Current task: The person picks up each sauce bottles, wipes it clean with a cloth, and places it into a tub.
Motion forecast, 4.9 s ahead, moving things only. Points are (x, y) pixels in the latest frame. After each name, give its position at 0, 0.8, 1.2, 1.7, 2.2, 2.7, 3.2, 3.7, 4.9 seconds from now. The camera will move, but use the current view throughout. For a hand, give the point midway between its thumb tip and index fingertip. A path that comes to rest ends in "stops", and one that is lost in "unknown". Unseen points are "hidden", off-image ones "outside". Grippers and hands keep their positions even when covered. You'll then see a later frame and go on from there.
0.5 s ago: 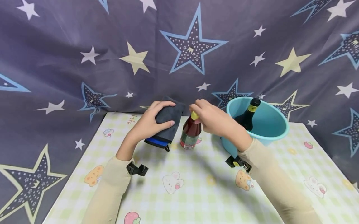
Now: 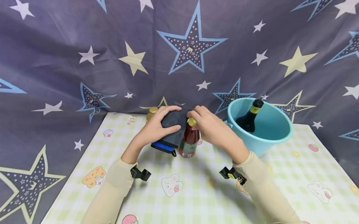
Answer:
red sauce bottle with yellow cap: (190, 139) (193, 137) (196, 134) (199, 133) (197, 134) (198, 133) (196, 132) stops
dark grey and blue cloth: (171, 129) (175, 127) (179, 127) (185, 127) (182, 129) (181, 132) (177, 133) (177, 133) (175, 138)
left hand: (177, 118) (179, 115) (181, 115) (187, 115) (187, 118) (187, 121) (184, 123) (184, 123) (181, 128)
right hand: (185, 123) (186, 115) (191, 112) (192, 112) (191, 115) (193, 114) (191, 113) stops

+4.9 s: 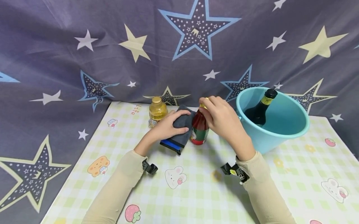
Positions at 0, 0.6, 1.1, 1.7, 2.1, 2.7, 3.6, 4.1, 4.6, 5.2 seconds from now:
dark grey and blue cloth: (178, 130) (177, 131) (175, 117) (184, 121) (185, 121) (183, 124) (179, 129) (178, 130) (176, 133) (174, 134)
left hand: (186, 121) (184, 123) (181, 108) (188, 110) (189, 111) (189, 114) (185, 120) (185, 122) (185, 126) (182, 127)

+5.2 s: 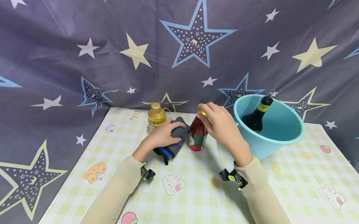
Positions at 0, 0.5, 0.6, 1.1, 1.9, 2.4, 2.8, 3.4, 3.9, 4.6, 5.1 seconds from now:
dark grey and blue cloth: (173, 139) (171, 131) (172, 130) (171, 129) (182, 125) (185, 126) (185, 126) (184, 128) (180, 130) (176, 138) (175, 142)
left hand: (180, 133) (178, 124) (178, 122) (179, 120) (185, 113) (190, 116) (190, 117) (189, 118) (187, 121) (184, 130) (183, 136)

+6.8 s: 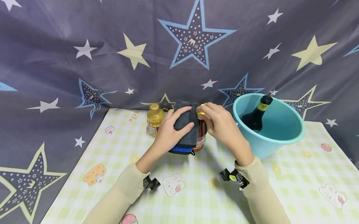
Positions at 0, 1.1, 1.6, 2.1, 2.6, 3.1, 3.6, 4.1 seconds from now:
dark grey and blue cloth: (184, 128) (182, 131) (177, 132) (175, 133) (174, 135) (174, 137) (174, 140) (171, 142)
left hand: (188, 116) (187, 119) (184, 122) (183, 123) (182, 125) (182, 128) (182, 132) (180, 135)

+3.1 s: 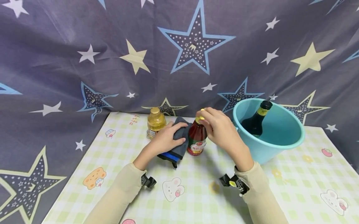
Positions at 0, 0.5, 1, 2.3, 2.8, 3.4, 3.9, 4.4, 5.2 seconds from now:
dark grey and blue cloth: (174, 141) (174, 144) (171, 145) (179, 131) (177, 132) (175, 134) (174, 136) (174, 139) (172, 143)
left hand: (183, 132) (183, 136) (180, 138) (187, 121) (186, 124) (184, 127) (183, 130) (182, 132) (182, 138)

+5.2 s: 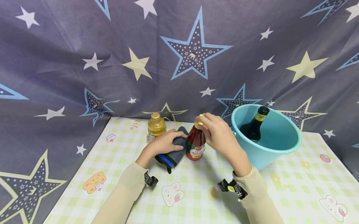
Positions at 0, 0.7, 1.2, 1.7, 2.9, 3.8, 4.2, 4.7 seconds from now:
dark grey and blue cloth: (172, 147) (171, 140) (178, 134) (180, 135) (176, 138) (173, 141) (174, 142) (173, 145)
left hand: (181, 142) (179, 133) (184, 125) (186, 126) (183, 132) (181, 136) (182, 137) (182, 141)

